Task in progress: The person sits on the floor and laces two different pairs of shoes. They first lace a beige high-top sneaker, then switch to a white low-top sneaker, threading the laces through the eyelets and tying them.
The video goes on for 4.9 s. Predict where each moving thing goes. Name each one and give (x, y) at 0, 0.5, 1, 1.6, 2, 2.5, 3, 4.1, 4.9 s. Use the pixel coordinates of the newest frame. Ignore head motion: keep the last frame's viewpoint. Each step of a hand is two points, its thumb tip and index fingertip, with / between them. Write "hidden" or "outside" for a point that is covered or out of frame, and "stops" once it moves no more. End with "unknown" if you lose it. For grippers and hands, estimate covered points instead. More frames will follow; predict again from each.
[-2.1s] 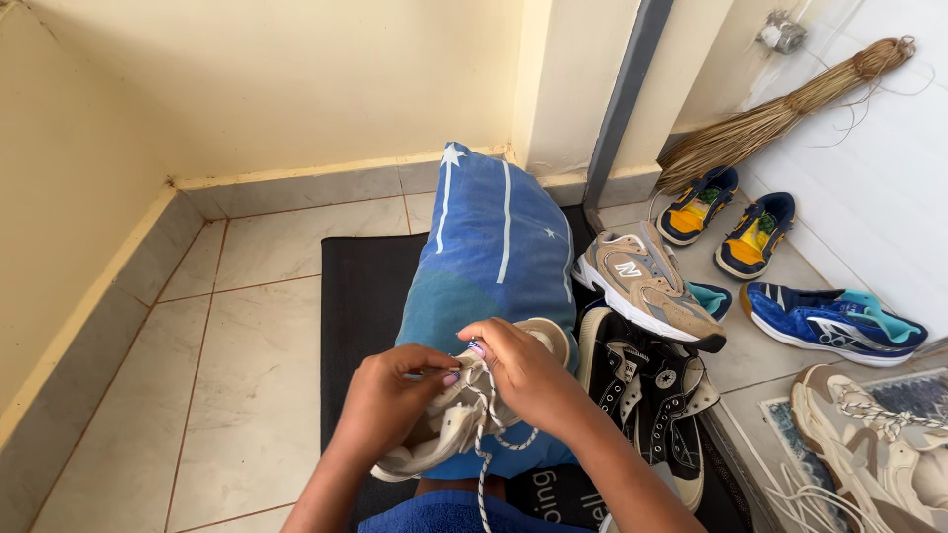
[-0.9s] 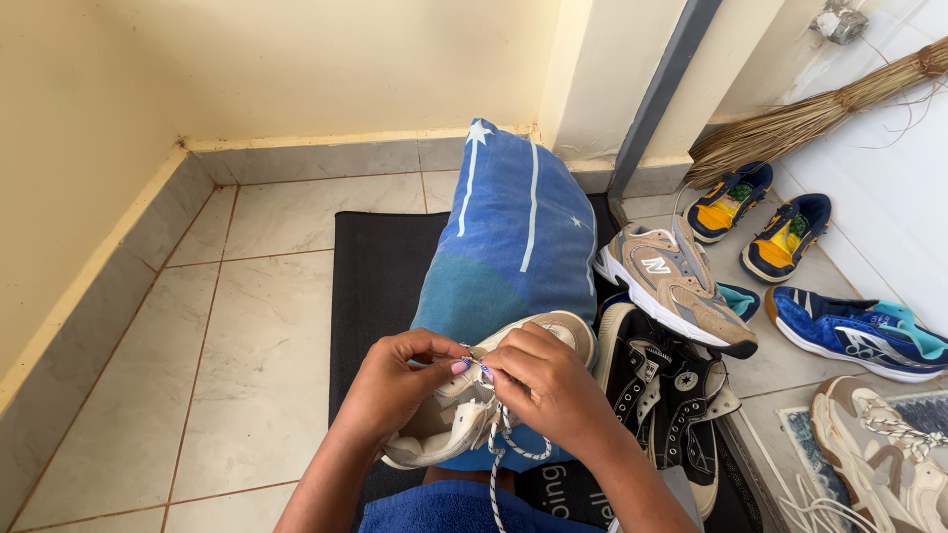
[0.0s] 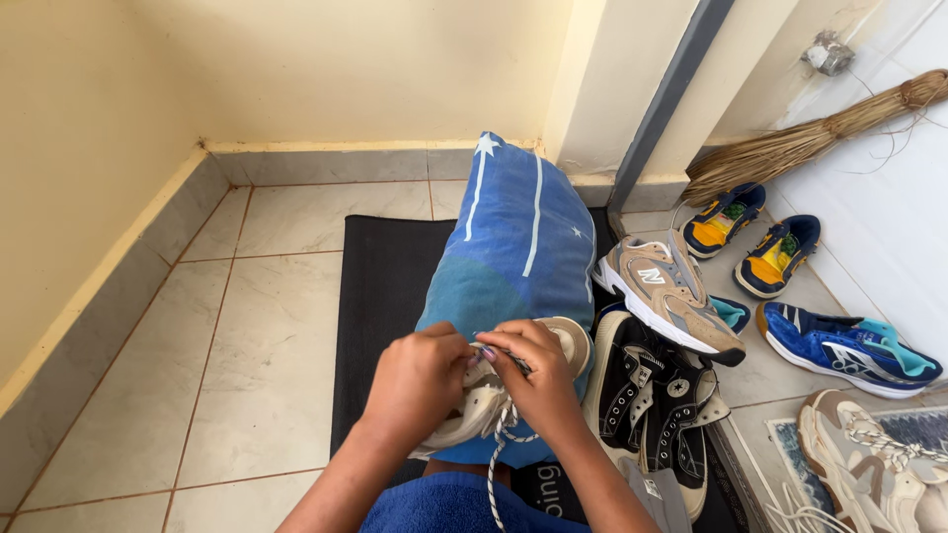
cream and beige sneaker with striped laces: (481, 391) (477, 395) (493, 384) (502, 377) (489, 372) (494, 377) (489, 380) (534, 349) (498, 343)
left hand: (464, 356)/(465, 356) (217, 228)/(249, 240) (454, 410)/(453, 326) (452, 357)/(473, 322) (461, 352)/(465, 322) (429, 413)/(443, 403) (487, 341)/(492, 331) (449, 344)/(493, 324) (543, 297)/(510, 291)
right hand: (485, 352)/(477, 338) (461, 383)/(477, 348) (451, 416)/(492, 321) (491, 416)/(496, 387) (480, 421)/(496, 381) (525, 406)/(522, 372) (499, 413)/(518, 355) (613, 362)/(672, 301) (536, 440)/(589, 354)

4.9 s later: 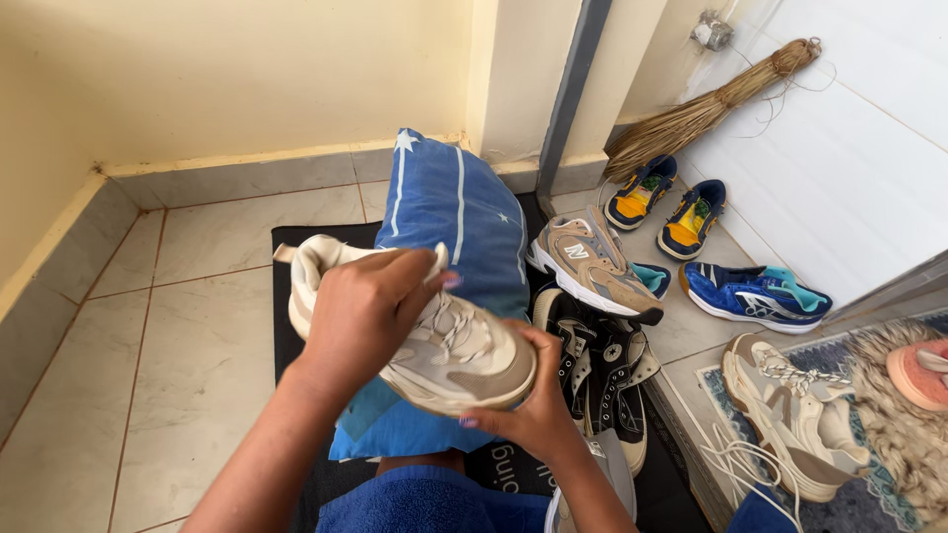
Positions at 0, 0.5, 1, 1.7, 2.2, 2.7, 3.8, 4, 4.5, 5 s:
cream and beige sneaker with striped laces: (422, 333) (391, 374) (410, 373) (412, 371) (415, 377) (409, 386) (409, 383) (414, 381) (406, 390) (402, 375)
left hand: (454, 281)/(422, 280) (422, 366)/(420, 346) (400, 383)/(394, 346) (412, 353)/(390, 289) (345, 376)/(341, 394) (420, 438)/(407, 421) (436, 388)/(442, 332) (407, 410)/(430, 364) (397, 372)/(420, 386) (387, 370)/(414, 397)
right hand: (473, 421)/(518, 331) (407, 380)/(426, 308) (432, 359)/(441, 354) (445, 318)/(443, 287) (464, 380)/(473, 332) (510, 422)/(504, 408) (443, 347)/(444, 345) (436, 363)/(434, 357) (404, 417)/(403, 402) (406, 404)/(410, 389)

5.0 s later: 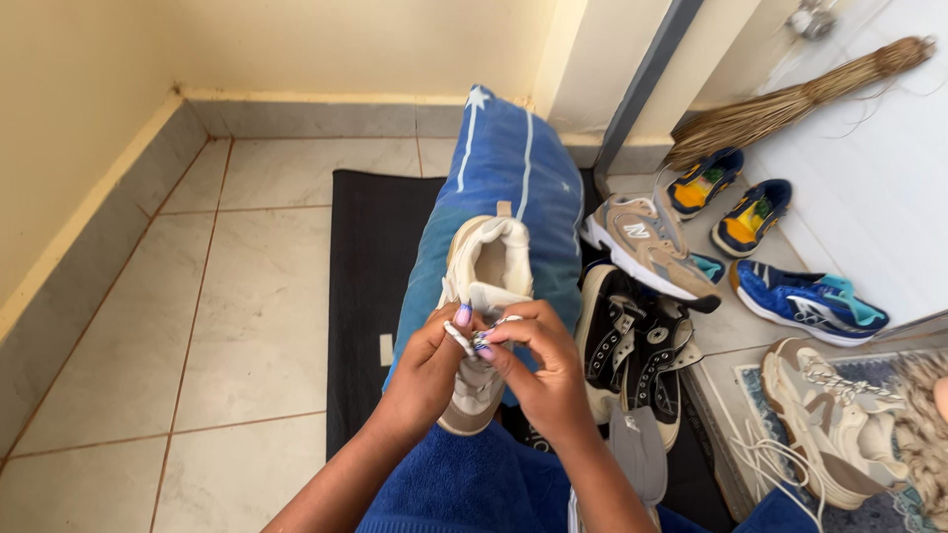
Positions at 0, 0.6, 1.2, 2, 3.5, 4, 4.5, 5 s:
left hand: (466, 315)/(485, 346) (463, 314)/(490, 323) (360, 280)/(392, 320) (497, 308)/(499, 291) (478, 364)/(510, 279) (420, 309)/(415, 311) (432, 297)/(436, 276) (491, 338)/(503, 303)
right hand: (482, 350)/(488, 336) (518, 321)/(512, 313) (517, 348)/(519, 339) (531, 356)/(525, 339) (482, 351)/(476, 336) (507, 336)/(511, 332) (514, 336)/(527, 326) (503, 319)/(522, 311)

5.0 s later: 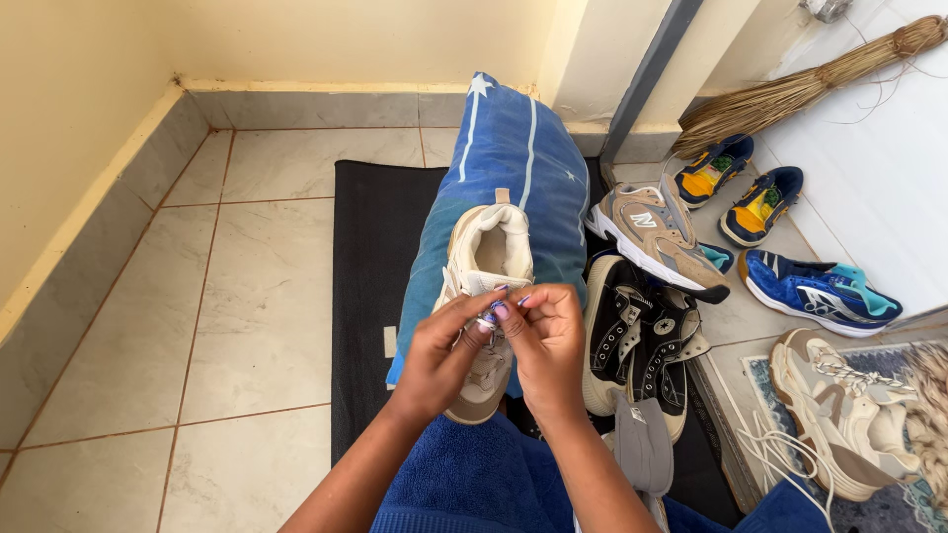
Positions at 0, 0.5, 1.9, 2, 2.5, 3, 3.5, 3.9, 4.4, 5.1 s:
left hand: (490, 326)/(502, 291) (438, 288)/(443, 276) (483, 311)/(484, 306) (486, 309)/(489, 308) (499, 325)/(497, 318) (483, 308)/(488, 306) (486, 334)/(489, 319) (497, 313)/(489, 316) (482, 301)/(476, 305) (424, 271)/(425, 279)
right hand: (502, 307)/(522, 299) (502, 327)/(512, 319) (493, 334)/(492, 309) (500, 324)/(497, 310) (503, 315)/(499, 305) (492, 325)/(491, 306) (494, 332)/(498, 317) (509, 328)/(505, 322) (489, 335)/(503, 330) (550, 322)/(554, 320)

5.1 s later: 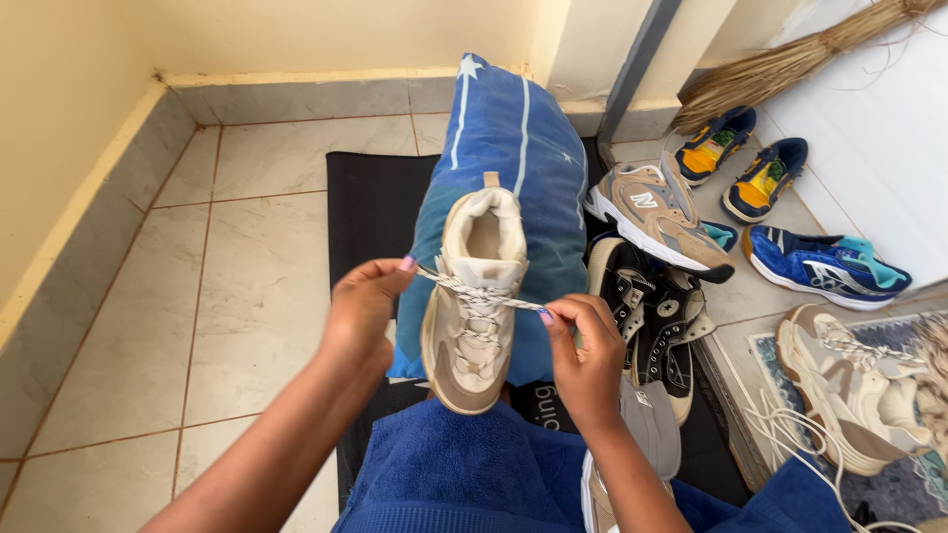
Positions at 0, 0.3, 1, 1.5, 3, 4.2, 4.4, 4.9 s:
cream and beige sneaker with striped laces: (474, 301) (469, 302) (542, 319) (576, 313) (837, 243) (759, 322) stops
left hand: (413, 263)/(415, 272) (417, 268)/(397, 240) (453, 274)/(483, 300) (482, 288)/(561, 266) (751, 274)/(737, 261) (636, 399)/(603, 362) (657, 428)/(638, 397) (661, 253)/(656, 268)
right hand: (543, 310)/(547, 308) (553, 286)/(550, 251) (592, 288)/(566, 277) (641, 278)/(620, 220) (793, 335)/(889, 288) (645, 392)/(643, 368) (673, 366)/(664, 347) (680, 279)/(690, 234)

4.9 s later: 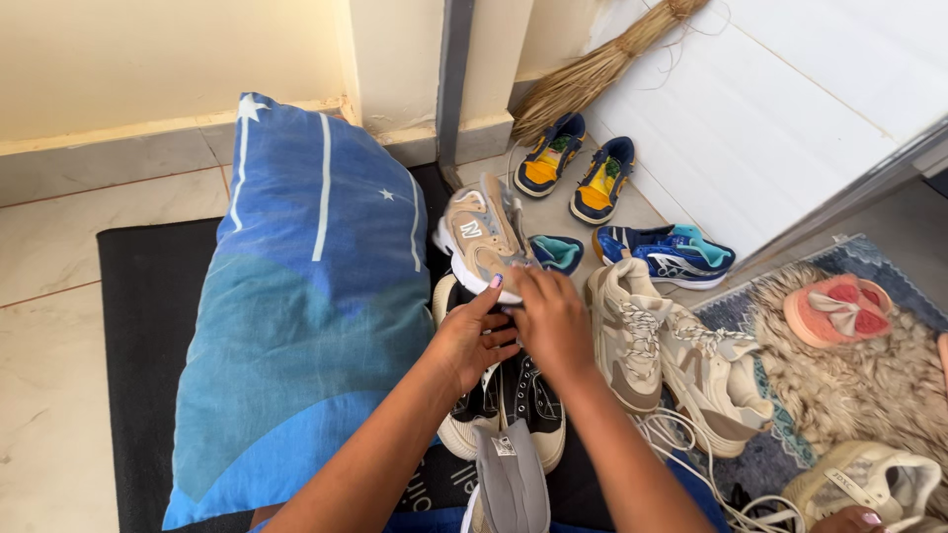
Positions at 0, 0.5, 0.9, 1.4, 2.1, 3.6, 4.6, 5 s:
tan New Balance sneaker: (486, 244) (285, 315) (192, 374) (200, 366) (214, 361) (181, 361) (212, 381) (212, 381)
bunch of white shoelaces: (674, 440) (674, 440) (674, 440) (674, 440) (674, 440) hidden (397, 240) (376, 240)
left hand: (496, 286)/(501, 299) (283, 466)/(293, 397) (209, 453)/(110, 336) (207, 345)/(163, 342) (223, 337)/(212, 256) (315, 341)/(271, 283) (248, 275)/(259, 293) (50, 248)/(76, 265)
right hand: (518, 311)/(515, 263) (326, 486)/(291, 458) (242, 446)/(261, 407) (251, 319)/(294, 291) (216, 299)/(239, 265) (593, 361)/(605, 362) (493, 210)/(501, 180) (580, 219)/(582, 211)

